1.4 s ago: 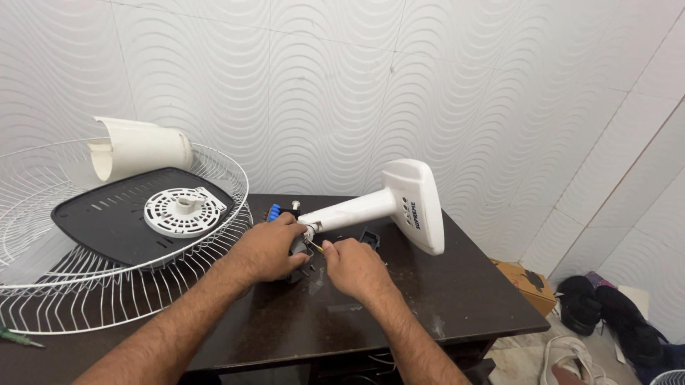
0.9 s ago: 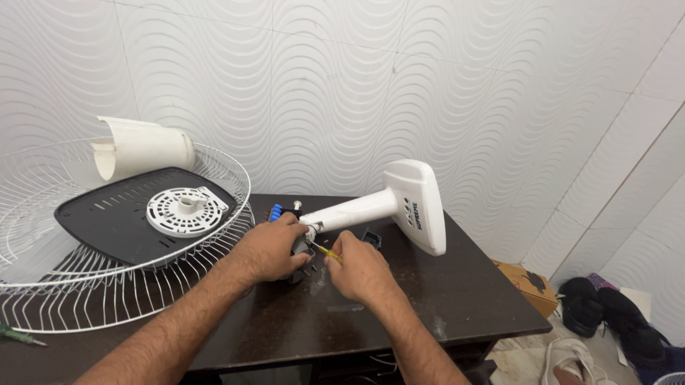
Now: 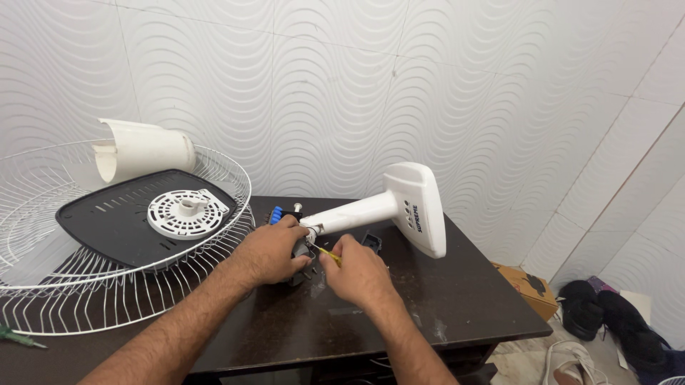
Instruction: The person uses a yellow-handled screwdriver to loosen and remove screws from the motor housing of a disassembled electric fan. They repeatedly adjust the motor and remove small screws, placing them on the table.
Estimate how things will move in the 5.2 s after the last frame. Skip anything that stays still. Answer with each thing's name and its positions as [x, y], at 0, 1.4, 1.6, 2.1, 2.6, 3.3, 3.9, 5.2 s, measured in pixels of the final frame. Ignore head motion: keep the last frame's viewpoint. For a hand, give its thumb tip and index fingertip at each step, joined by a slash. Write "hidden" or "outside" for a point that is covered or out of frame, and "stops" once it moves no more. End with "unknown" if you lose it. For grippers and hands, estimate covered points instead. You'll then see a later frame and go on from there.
right hand: [327, 248]/[337, 258] [325, 256]/[341, 257] [329, 248]/[338, 259] [327, 248]/[337, 258] [326, 258]/[339, 255] [323, 254]/[335, 259] [315, 255]/[324, 255] [323, 249]/[320, 261]

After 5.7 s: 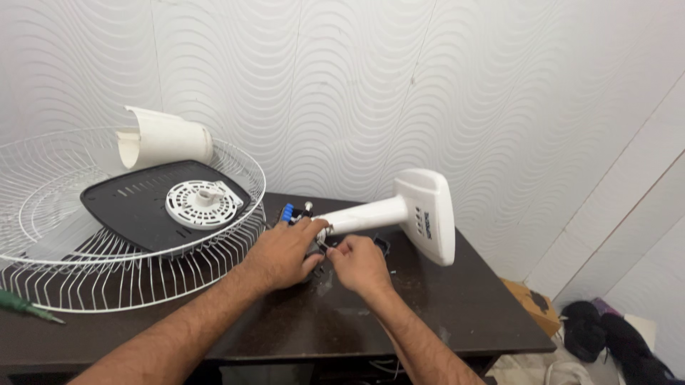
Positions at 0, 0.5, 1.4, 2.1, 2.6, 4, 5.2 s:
yellow-handled screwdriver: [327, 248] [328, 247] [339, 244] [387, 255] [395, 254] [410, 249] [409, 251]
fan motor on white stand: [370, 216] [371, 215] [372, 215] [371, 216] [373, 215] [377, 208] [390, 216]
left hand: [319, 260]/[322, 221] [319, 259]/[319, 222] [320, 262]/[318, 221] [319, 267]/[303, 225] [315, 250]/[300, 220] [348, 209]/[324, 193] [339, 217]/[319, 212]
right hand: [331, 247]/[340, 256] [332, 255]/[341, 253] [343, 252]/[347, 262] [379, 257]/[376, 254] [386, 255]/[382, 255] [402, 250]/[396, 249] [401, 253]/[394, 253]

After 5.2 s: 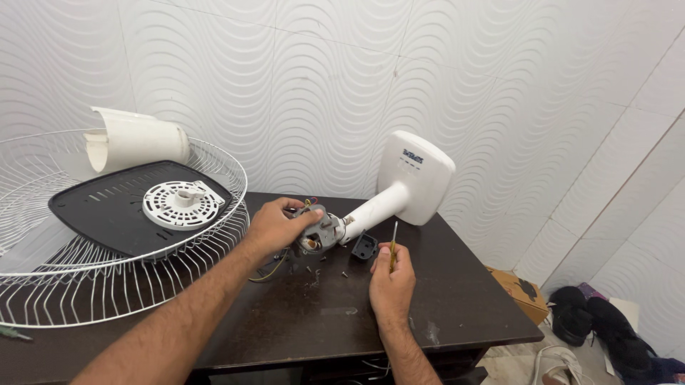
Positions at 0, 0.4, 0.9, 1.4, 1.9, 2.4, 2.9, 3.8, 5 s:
yellow-handled screwdriver: [393, 247] [411, 245] [406, 243] [384, 246] [404, 235] [423, 241] [425, 242] [346, 259] [343, 261]
left hand: [320, 215]/[299, 210] [320, 205]/[307, 203] [320, 219]/[306, 210] [317, 227]/[306, 213] [313, 232]/[304, 216] [307, 214]/[302, 212] [309, 227]/[304, 213] [299, 238]/[296, 220] [301, 239]/[297, 221]
right hand: [384, 249]/[378, 249] [399, 251]/[393, 245] [402, 246]/[404, 242] [381, 252]/[384, 247] [401, 243]/[405, 243] [417, 242]/[416, 229] [412, 234]/[411, 229] [328, 261]/[333, 265] [326, 261]/[325, 253]

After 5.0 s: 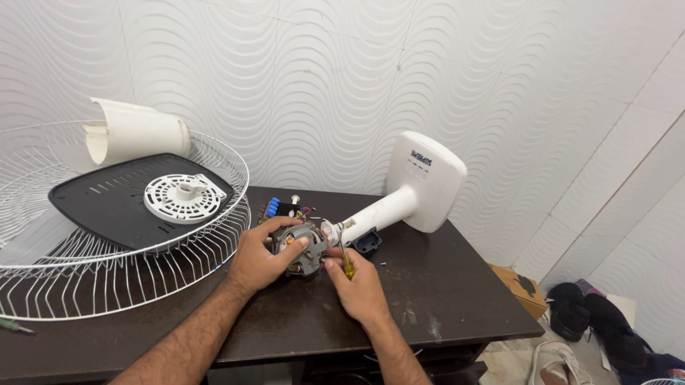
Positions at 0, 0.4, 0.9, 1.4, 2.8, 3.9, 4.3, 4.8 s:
yellow-handled screwdriver: [347, 262] [345, 258] [344, 257] [348, 255] [362, 269] [356, 280] [350, 273] [338, 270]
right hand: [329, 263]/[328, 253] [330, 262]/[325, 260] [329, 264]/[320, 256] [330, 258]/[323, 260] [362, 271]/[364, 261] [353, 280]/[354, 273] [350, 280]/[361, 275] [344, 273]/[355, 275]

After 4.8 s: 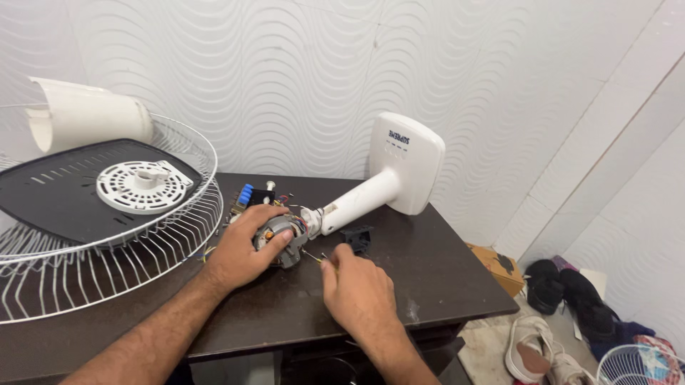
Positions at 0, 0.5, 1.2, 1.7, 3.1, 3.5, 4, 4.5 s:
right hand: [325, 262]/[338, 264] [328, 265]/[340, 279] [323, 264]/[336, 275] [323, 270]/[338, 269] [324, 255]/[339, 267] [318, 251]/[327, 278] [326, 253]/[324, 283] [318, 253]/[313, 278]

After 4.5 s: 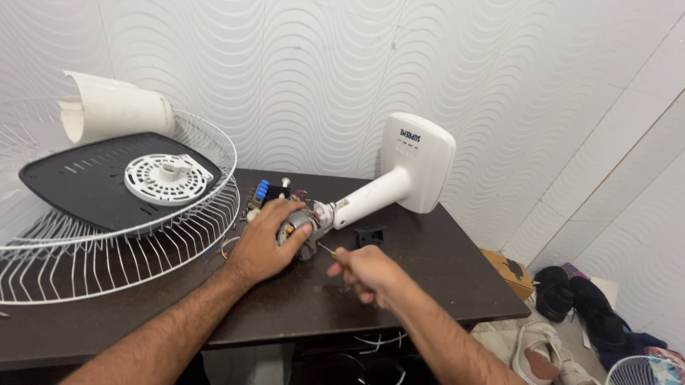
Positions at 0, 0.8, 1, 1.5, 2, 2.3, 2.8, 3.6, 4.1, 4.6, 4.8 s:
right hand: [331, 250]/[326, 275] [338, 260]/[347, 255] [335, 246]/[331, 263] [338, 249]/[344, 265] [334, 253]/[345, 259] [333, 256]/[349, 266] [339, 252]/[350, 269] [334, 255]/[349, 266] [334, 253]/[345, 269] [334, 254]/[348, 260] [335, 259]/[351, 257]

